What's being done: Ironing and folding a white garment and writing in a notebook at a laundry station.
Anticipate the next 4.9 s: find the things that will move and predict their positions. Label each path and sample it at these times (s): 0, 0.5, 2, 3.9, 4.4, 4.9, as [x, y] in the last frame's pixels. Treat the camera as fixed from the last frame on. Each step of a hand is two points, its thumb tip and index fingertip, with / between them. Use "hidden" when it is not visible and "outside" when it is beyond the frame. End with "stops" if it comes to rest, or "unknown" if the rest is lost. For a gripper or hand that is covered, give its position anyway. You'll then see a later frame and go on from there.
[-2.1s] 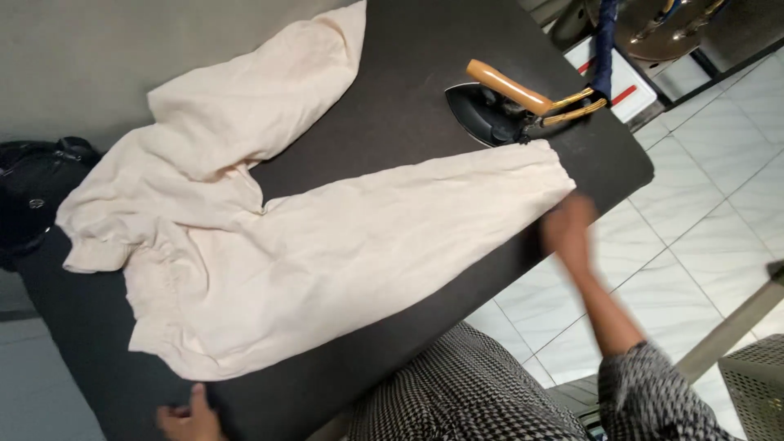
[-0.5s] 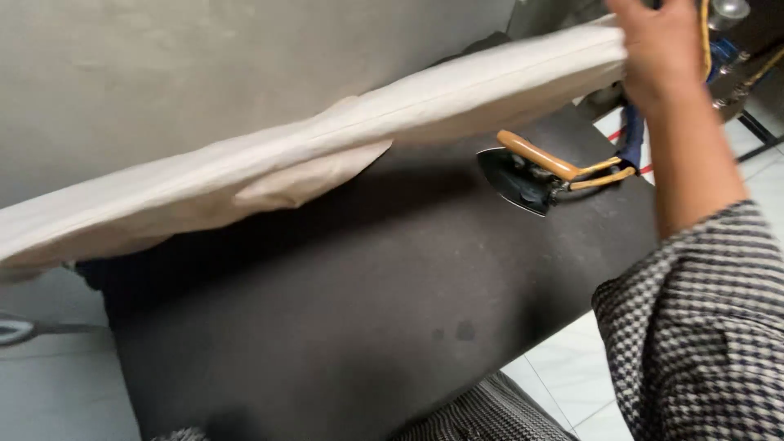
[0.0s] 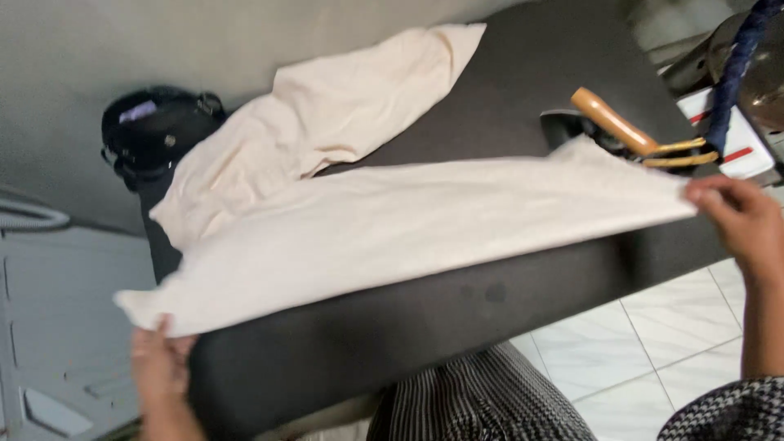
cream-white trousers: [331, 214] [324, 235] [333, 237] [314, 245] stops
black steam iron with wooden handle: [594, 132] [594, 132] [594, 132] hidden [332, 345] [195, 383]
left hand: [165, 318]/[155, 308] [228, 371]/[206, 371] [337, 240]/[318, 221] [295, 393]/[264, 397] [264, 372]/[241, 376] [254, 375]/[227, 365]
right hand: [694, 197]/[695, 196] [653, 300]/[653, 293] [562, 227]/[564, 213] unknown

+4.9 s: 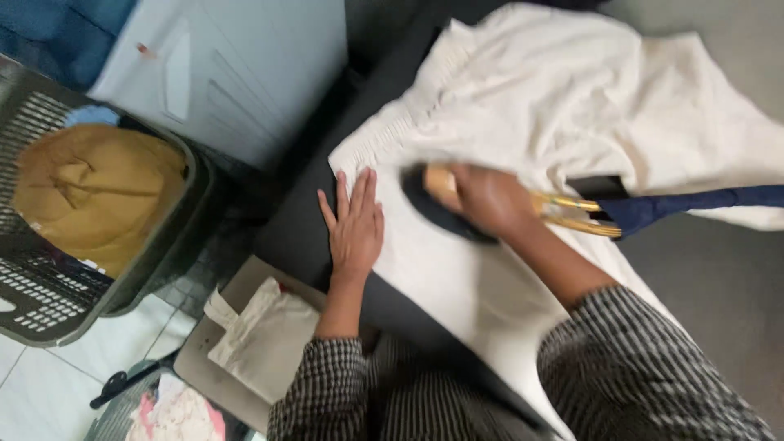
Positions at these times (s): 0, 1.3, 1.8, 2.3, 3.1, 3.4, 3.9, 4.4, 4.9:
cream-white trousers: [539, 165] [539, 165] [539, 165] [539, 165] [539, 165] [539, 165] [539, 165] [539, 165] [519, 154]
black steam iron with wooden handle: [453, 200] [528, 206] [629, 275] [679, 343] [468, 297] [615, 373] [616, 306] [753, 283] [767, 282]
left hand: [378, 204]/[370, 170] [389, 201]/[384, 166] [394, 203]/[390, 169] [392, 204]/[387, 173] [368, 215]/[348, 197] [436, 243]/[416, 220] [478, 281]/[466, 244] [448, 314]/[437, 324] [384, 215]/[353, 199]
right hand: [438, 199]/[453, 174] [513, 201]/[534, 181] [649, 249]/[672, 263] [718, 320]/[737, 340] [444, 294]/[458, 267] [622, 356]/[646, 357] [632, 293]/[660, 290] [725, 246]/[773, 227] [588, 167]/[607, 138]

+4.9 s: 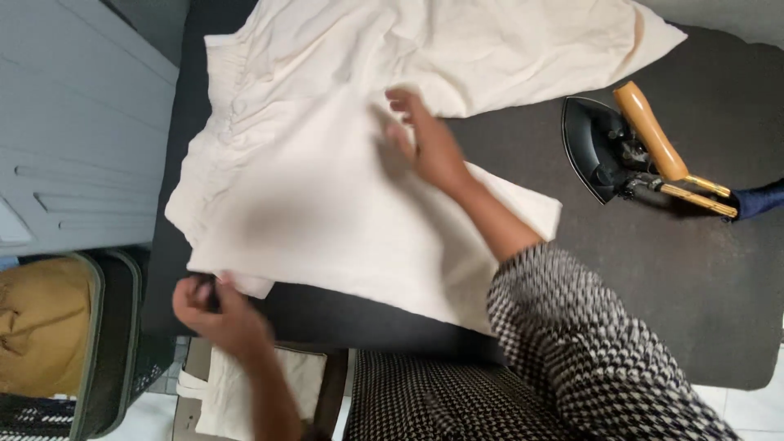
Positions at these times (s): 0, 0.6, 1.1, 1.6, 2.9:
cream-white trousers: [349, 147] [367, 148] [356, 146] stops
black steam iron with wooden handle: [616, 147] [616, 147] [616, 147] [571, 188] [519, 223]
left hand: [239, 275]/[205, 275] [421, 204]/[414, 175] [431, 194]/[420, 159] [362, 312]/[361, 303] [303, 275]/[284, 262]
right hand: [396, 135]/[396, 102] [552, 206]/[546, 193] [587, 166]/[611, 136] [544, 161]/[574, 147] [510, 197]/[544, 187]

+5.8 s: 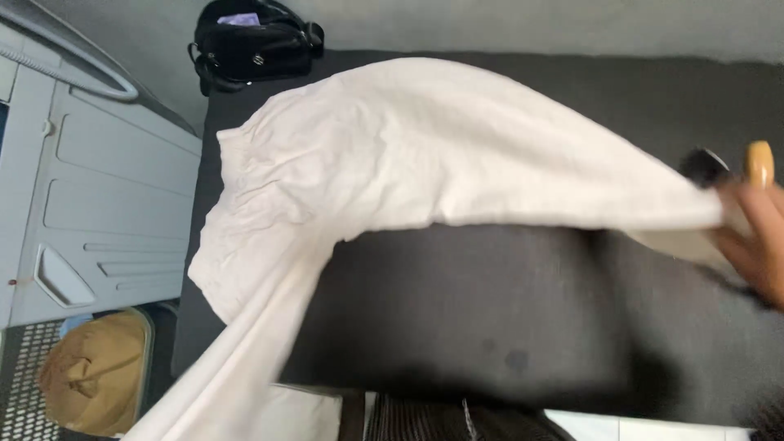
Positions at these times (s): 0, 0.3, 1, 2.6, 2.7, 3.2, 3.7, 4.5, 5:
cream-white trousers: [361, 190] [397, 260] [434, 285] [400, 270] [431, 266] [448, 258] [423, 251] [418, 240] [418, 240]
orange patterned notebook: hidden [451, 123] [468, 130] [498, 78] stops
right hand: [702, 232]/[709, 197] [680, 436]/[659, 410] [711, 368]/[754, 346] outside outside [754, 416]/[775, 430] outside outside unknown

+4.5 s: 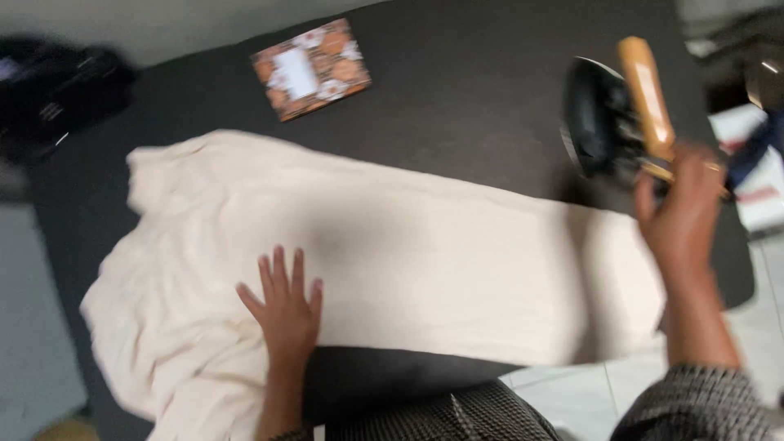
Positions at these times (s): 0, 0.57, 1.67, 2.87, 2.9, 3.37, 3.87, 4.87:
black steam iron with wooden handle: [615, 120] hidden [251, 191] [434, 192] [439, 183] [307, 332] [387, 343] [531, 123]
left hand: [316, 281]/[292, 249] [244, 319]/[227, 302] [229, 322]/[189, 317] [252, 342]/[224, 333] [272, 348]/[251, 339] [248, 383]/[243, 366] [296, 345]/[285, 322] [297, 341]/[309, 337]

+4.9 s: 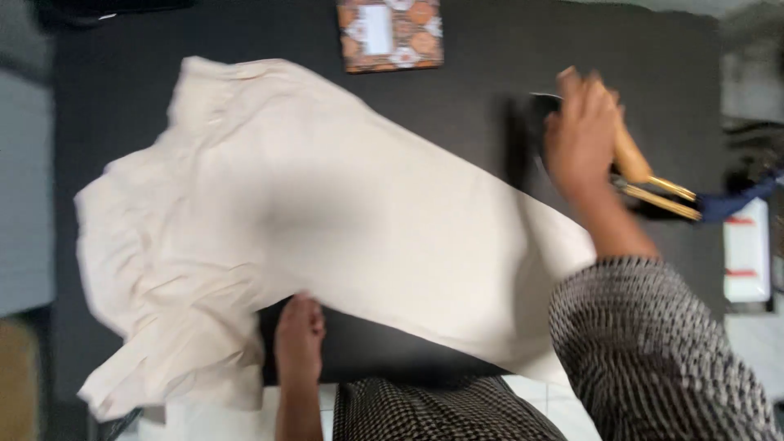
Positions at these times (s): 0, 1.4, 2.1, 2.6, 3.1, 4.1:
black steam iron with wooden handle: [588, 147] [588, 128] [267, 279] [491, 302] [367, 247] [563, 246]
left hand: [298, 299]/[308, 300] [391, 361]/[398, 337] [213, 305]/[202, 284] [291, 310]/[269, 287] [329, 317]/[292, 296] [289, 297]/[275, 278]
right hand: [535, 126]/[563, 90] [570, 101]/[587, 99] [239, 287]/[255, 252] [464, 305]/[484, 287] [349, 248]/[362, 225] [573, 214]/[603, 225]

